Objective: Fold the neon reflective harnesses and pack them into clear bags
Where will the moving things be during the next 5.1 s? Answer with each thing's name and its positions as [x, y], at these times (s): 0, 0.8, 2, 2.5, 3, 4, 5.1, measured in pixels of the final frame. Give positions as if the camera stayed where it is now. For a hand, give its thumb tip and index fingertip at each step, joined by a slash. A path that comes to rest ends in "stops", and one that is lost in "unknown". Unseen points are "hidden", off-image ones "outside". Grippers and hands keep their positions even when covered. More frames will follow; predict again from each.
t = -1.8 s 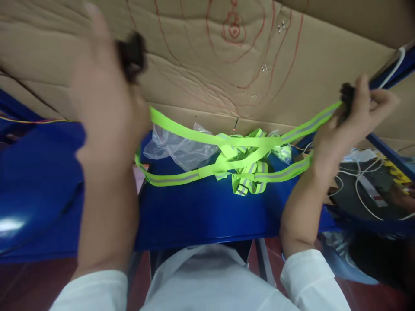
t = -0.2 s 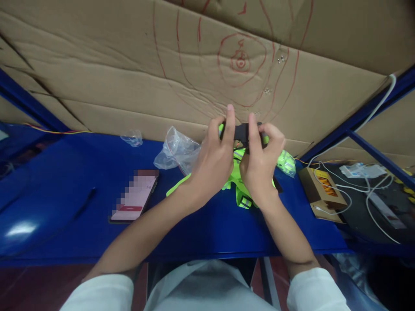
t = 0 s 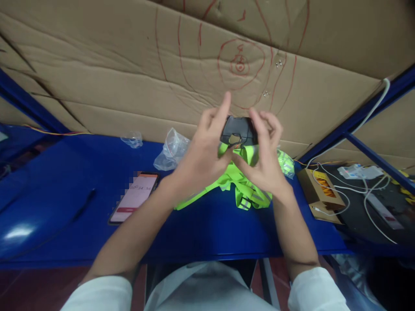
neon reflective harness with black buckle: [237, 155] [254, 157] [242, 148] [237, 159] [237, 160] [244, 159] [248, 156]
left hand: [240, 147]/[237, 96] [257, 162]/[256, 143] [253, 153]/[249, 139] [250, 172]/[254, 157] [246, 172]/[249, 162] [251, 183]/[253, 166] [247, 186]/[249, 180]
right hand: [235, 152]/[252, 108] [266, 140]/[261, 140] [253, 135]/[237, 135] [251, 148]/[245, 148] [249, 141]/[247, 137] [252, 133]/[251, 137] [260, 134]/[250, 137]

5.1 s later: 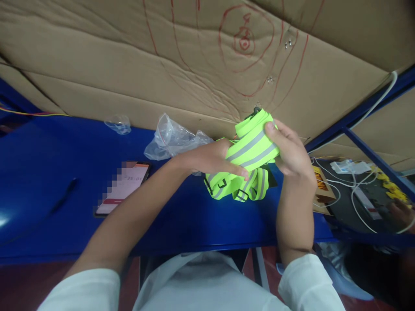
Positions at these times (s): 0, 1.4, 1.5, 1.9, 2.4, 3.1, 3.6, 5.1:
neon reflective harness with black buckle: [250, 147] [253, 146] [249, 144] [237, 145] [242, 138] [251, 134] [232, 142] [253, 126]
left hand: [248, 179]/[249, 173] [248, 176]/[251, 163] [248, 172]/[247, 160] [247, 166]/[247, 150] [238, 164]/[233, 155] [250, 161]/[234, 167] [251, 168]/[241, 116] [175, 121]/[152, 121]
right hand: [265, 123]/[253, 126] [262, 122]/[242, 131] [256, 122]/[237, 130] [260, 132]/[232, 134] [233, 138]/[246, 122] [267, 115]/[254, 116] [222, 137]/[220, 149] [256, 119]/[256, 116]

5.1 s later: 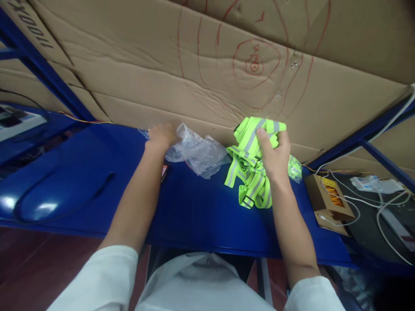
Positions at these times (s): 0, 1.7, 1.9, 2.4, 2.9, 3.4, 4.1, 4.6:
neon reflective harness with black buckle: [258, 136] hidden [293, 151] [281, 151] [272, 145] [267, 145] [263, 156] [260, 161]
clear zip bag: [193, 149] [250, 129] [244, 126] [248, 135] [243, 135] [240, 144] [244, 165] [242, 167]
left hand: [192, 130]/[174, 130] [225, 140]/[230, 135] [218, 140]/[226, 120] [223, 150]/[214, 94] [249, 164]/[252, 109] [250, 163]/[246, 110] [253, 177]/[271, 136] [250, 177]/[268, 134]

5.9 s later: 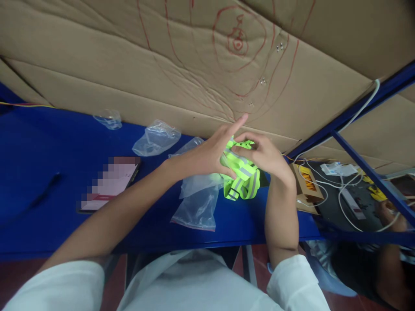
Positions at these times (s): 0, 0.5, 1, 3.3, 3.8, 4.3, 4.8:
neon reflective harness with black buckle: [235, 155] [236, 147] [231, 154] [223, 143] [218, 148] hidden hidden
clear zip bag: [226, 155] [219, 153] [220, 158] [208, 148] [205, 150] [214, 148] [217, 147]
left hand: [241, 178]/[246, 115] [230, 174]/[232, 114] [232, 174]/[237, 124] [224, 155]/[239, 112] [223, 154]/[240, 112] [239, 152]/[232, 101] [239, 154]/[236, 98]
right hand: [231, 149]/[231, 147] [239, 134]/[241, 132] [231, 144]/[232, 141] [217, 143]/[218, 128] [212, 140]/[222, 125] [207, 162]/[207, 121] [208, 169]/[211, 131]

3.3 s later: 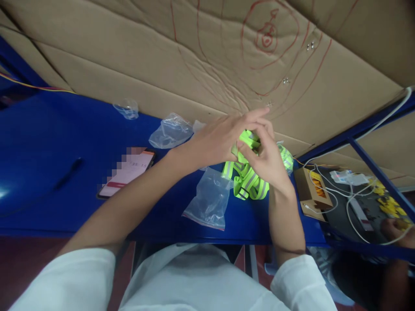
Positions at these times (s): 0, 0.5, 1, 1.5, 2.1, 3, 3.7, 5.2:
neon reflective harness with black buckle: [245, 143] [240, 148] hidden hidden hidden [227, 171] [224, 170] [221, 170]
clear zip bag: [230, 147] [227, 149] [239, 148] [244, 147] [239, 138] [229, 165] [226, 165] [221, 170]
left hand: [243, 155]/[267, 113] [241, 153]/[268, 114] [261, 154]/[261, 101] [261, 155]/[269, 99] [260, 172]/[299, 150] [223, 145]/[221, 150] [226, 149]/[222, 151] [235, 156]/[233, 159]
right hand: [240, 142]/[243, 128] [237, 139]/[248, 125] [235, 161]/[236, 120] [237, 169]/[242, 130] [247, 175]/[241, 159] [251, 161]/[251, 164] [248, 160]/[251, 162] [243, 161]/[243, 162]

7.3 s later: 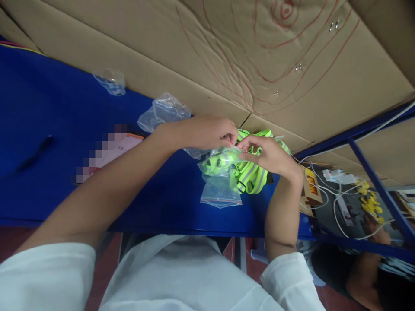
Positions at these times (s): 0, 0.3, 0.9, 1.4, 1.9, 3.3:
neon reflective harness with black buckle: [219, 162] [221, 160] [220, 160] [220, 159] [221, 160] [216, 151]
clear zip bag: [220, 161] [223, 156] [221, 159] [221, 159] [222, 158] [214, 146]
left hand: [230, 143]/[229, 147] [217, 136]/[219, 136] [235, 145]/[234, 148] [234, 144]/[233, 146] [229, 140]/[227, 142] [220, 124]/[216, 128]
right hand: [239, 155]/[240, 154] [246, 156]/[247, 155] [240, 153]/[241, 152] [240, 150]/[240, 151] [238, 150]/[240, 150] [229, 138]/[230, 141]

